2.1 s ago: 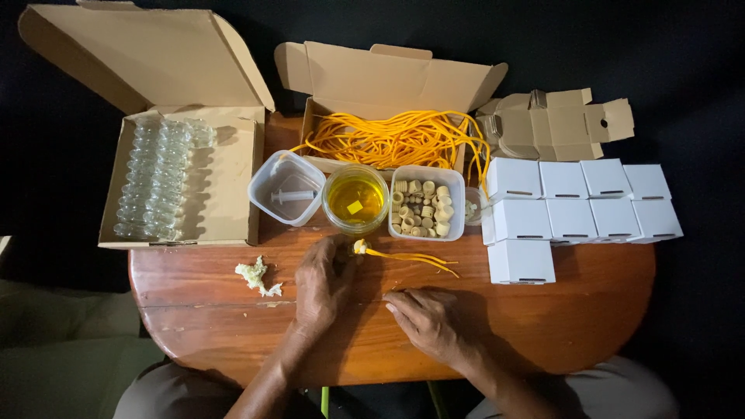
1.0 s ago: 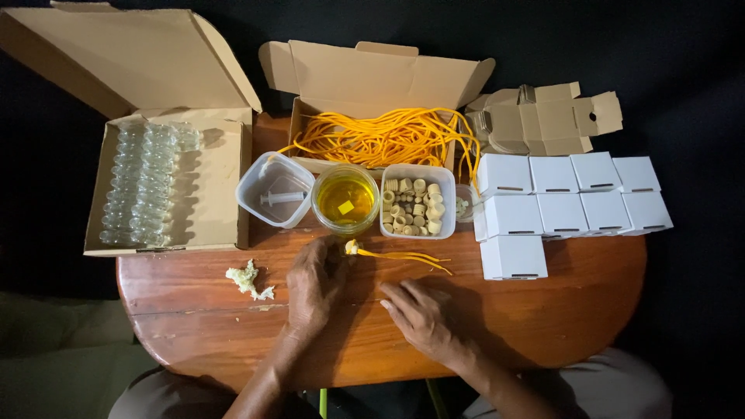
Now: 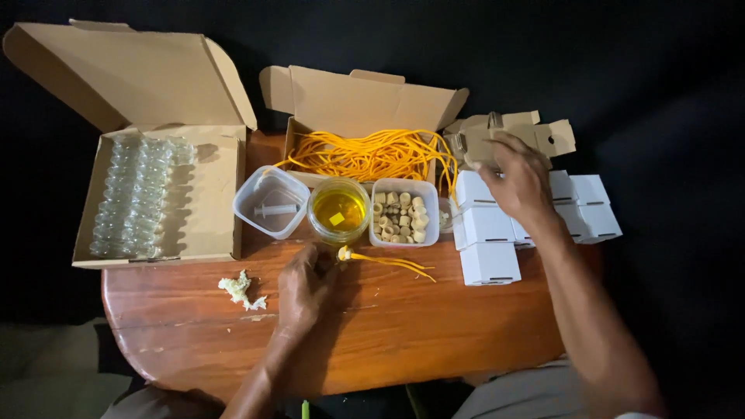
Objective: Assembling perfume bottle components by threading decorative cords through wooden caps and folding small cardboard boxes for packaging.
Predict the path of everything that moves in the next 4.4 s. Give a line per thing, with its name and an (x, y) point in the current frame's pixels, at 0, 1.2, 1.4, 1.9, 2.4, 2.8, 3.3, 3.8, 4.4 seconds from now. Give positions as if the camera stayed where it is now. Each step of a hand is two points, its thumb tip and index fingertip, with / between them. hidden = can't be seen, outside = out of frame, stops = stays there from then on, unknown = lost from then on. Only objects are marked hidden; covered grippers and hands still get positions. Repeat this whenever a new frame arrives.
small white and brown folding cardboard box: (512, 134) (513, 138) (513, 138) (511, 136) (510, 136) (507, 136) (503, 140) (546, 138) (510, 338)
left hand: (347, 272)/(336, 261) (342, 268)/(331, 259) (340, 267)/(330, 258) (342, 266)/(329, 261) (342, 267)/(330, 259) (344, 267)/(328, 262) (340, 274)/(319, 259) (450, 300)/(444, 288) (412, 331)/(412, 318)
right hand: (479, 159)/(484, 148) (463, 149)/(467, 132) (463, 156)/(461, 131) (465, 151)/(462, 140) (461, 155)/(462, 132) (463, 149)/(463, 129) (464, 149)/(468, 143) (549, 147)/(553, 146) (450, 404)/(445, 395)

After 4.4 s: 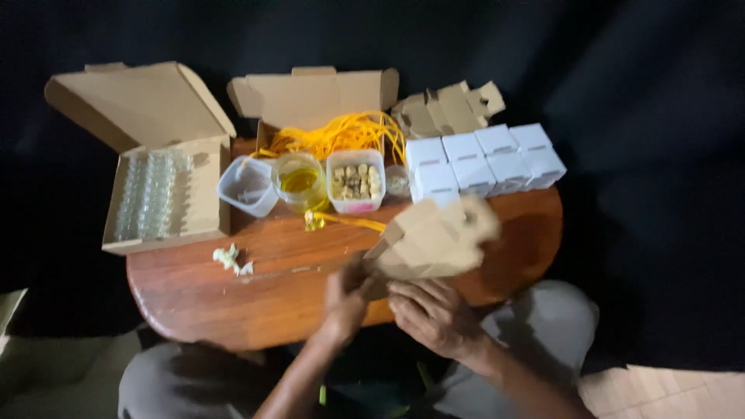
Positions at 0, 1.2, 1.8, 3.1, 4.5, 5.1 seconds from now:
small white and brown folding cardboard box: (428, 243) (376, 283) (359, 281) (362, 303) (360, 291) (356, 283)
left hand: (378, 275)/(379, 267) (358, 333)/(359, 285) (327, 275)/(315, 254) (310, 313)/(315, 301) (315, 296)/(308, 291) (348, 330)/(330, 280)
right hand: (389, 306)/(387, 302) (407, 334)/(413, 266) (392, 273)/(395, 247) (407, 296)/(404, 285) (391, 293)/(396, 272) (368, 338)/(360, 269)

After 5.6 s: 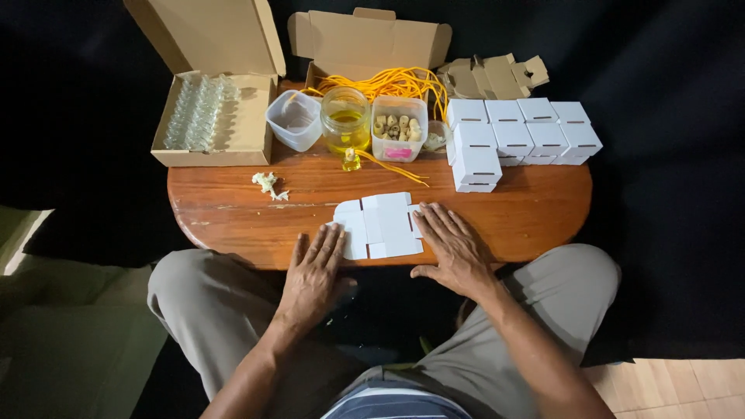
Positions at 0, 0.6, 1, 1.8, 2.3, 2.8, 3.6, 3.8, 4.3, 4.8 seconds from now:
small white and brown folding cardboard box: (383, 226) (385, 227) (384, 226) (382, 225) (381, 224) (379, 240) (381, 242) (389, 229) (393, 197) (395, 196)
left hand: (356, 286)/(347, 234) (344, 279)/(333, 224) (342, 275)/(334, 223) (336, 241)/(314, 204) (398, 277)/(386, 222) (366, 269)/(379, 241) (362, 228)/(356, 223) (361, 207)/(361, 196) (366, 185)/(362, 167) (373, 178)/(374, 171)
right hand: (412, 277)/(413, 214) (412, 272)/(415, 214) (411, 270)/(413, 212) (416, 269)/(413, 211) (417, 269)/(414, 213) (434, 274)/(454, 223) (401, 225)/(399, 211) (413, 208)/(413, 201) (414, 194)/(415, 171) (411, 172)/(405, 158)

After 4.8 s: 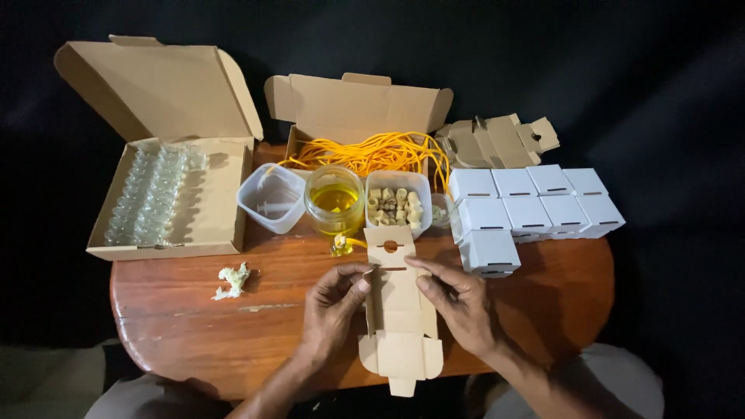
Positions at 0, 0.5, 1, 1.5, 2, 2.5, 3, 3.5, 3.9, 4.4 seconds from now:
small white and brown folding cardboard box: (398, 308) (398, 336) (399, 339) (400, 340) (399, 341) (399, 341) (397, 343) (397, 345) (392, 347) (397, 343)
left hand: (369, 282)/(370, 270) (383, 297)/(380, 287) (376, 297)/(374, 287) (375, 297)/(372, 287) (376, 295)/(375, 286) (375, 292)/(377, 284) (376, 292)/(375, 283) (376, 293)/(380, 283) (378, 299)/(380, 290) (384, 296)/(386, 288)
right hand: (418, 282)/(409, 259) (419, 288)/(406, 276) (422, 288)/(408, 275) (414, 292)/(412, 279) (411, 294)/(403, 272) (411, 297)/(403, 277) (411, 298)/(404, 275) (412, 302)/(404, 284) (411, 304)/(399, 282) (407, 306)/(400, 284)

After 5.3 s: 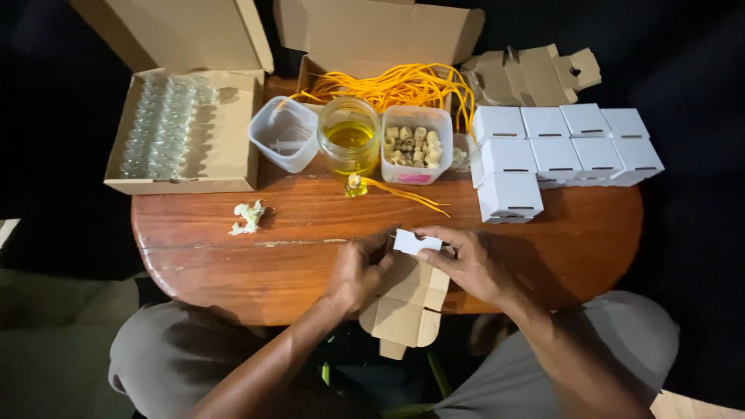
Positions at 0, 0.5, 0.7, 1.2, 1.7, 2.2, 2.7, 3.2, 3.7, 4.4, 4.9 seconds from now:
small white and brown folding cardboard box: (407, 287) (404, 293) (404, 285) (406, 276) (403, 277) (406, 277) (399, 268) (411, 278) (399, 252) (395, 250) (401, 252)
left hand: (397, 253)/(401, 229) (403, 263)/(407, 221) (395, 242)/(401, 226) (391, 241)/(396, 225) (400, 241)/(399, 233) (395, 241)/(405, 228) (379, 232)/(387, 219) (399, 242)/(403, 225) (372, 234)/(374, 220) (380, 240)/(379, 225) (384, 235)/(381, 236)
right hand: (417, 253)/(409, 232) (421, 251)/(405, 238) (419, 247)/(416, 219) (422, 247)/(414, 215) (371, 317)/(411, 216) (411, 276)/(404, 215) (413, 272)/(399, 234) (408, 267)/(407, 235) (420, 260)/(421, 214) (381, 218)/(371, 198) (361, 190)/(361, 183)

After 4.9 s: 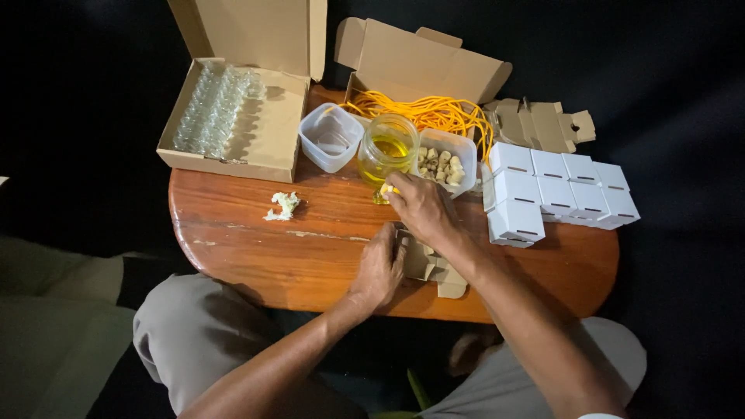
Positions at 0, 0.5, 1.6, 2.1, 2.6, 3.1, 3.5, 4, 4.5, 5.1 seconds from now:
small white and brown folding cardboard box: (418, 258) (422, 256) (415, 249) (417, 246) (416, 245) (418, 246) (418, 251) (419, 254) (412, 247) (416, 239)
small perfume bottle with wooden cap and orange cord: (384, 193) (419, 186) (413, 237) (404, 233) (405, 232) (406, 235) (410, 238) (409, 242) (396, 237) (389, 229)
left hand: (405, 241)/(400, 242) (411, 237)/(402, 239) (411, 235)/(404, 223) (403, 230)/(396, 222) (409, 231)/(399, 221) (409, 233)/(398, 223) (419, 242)/(407, 224) (424, 250)/(413, 227) (406, 233)/(396, 222) (397, 223)/(392, 216)
right hand: (389, 198)/(389, 191) (419, 192)/(420, 180) (421, 250)/(410, 221) (468, 247)/(458, 239) (416, 255)/(404, 254) (443, 246)/(435, 245) (425, 248)/(425, 256) (428, 246)/(421, 244) (429, 258)/(423, 233) (461, 230)/(469, 199)

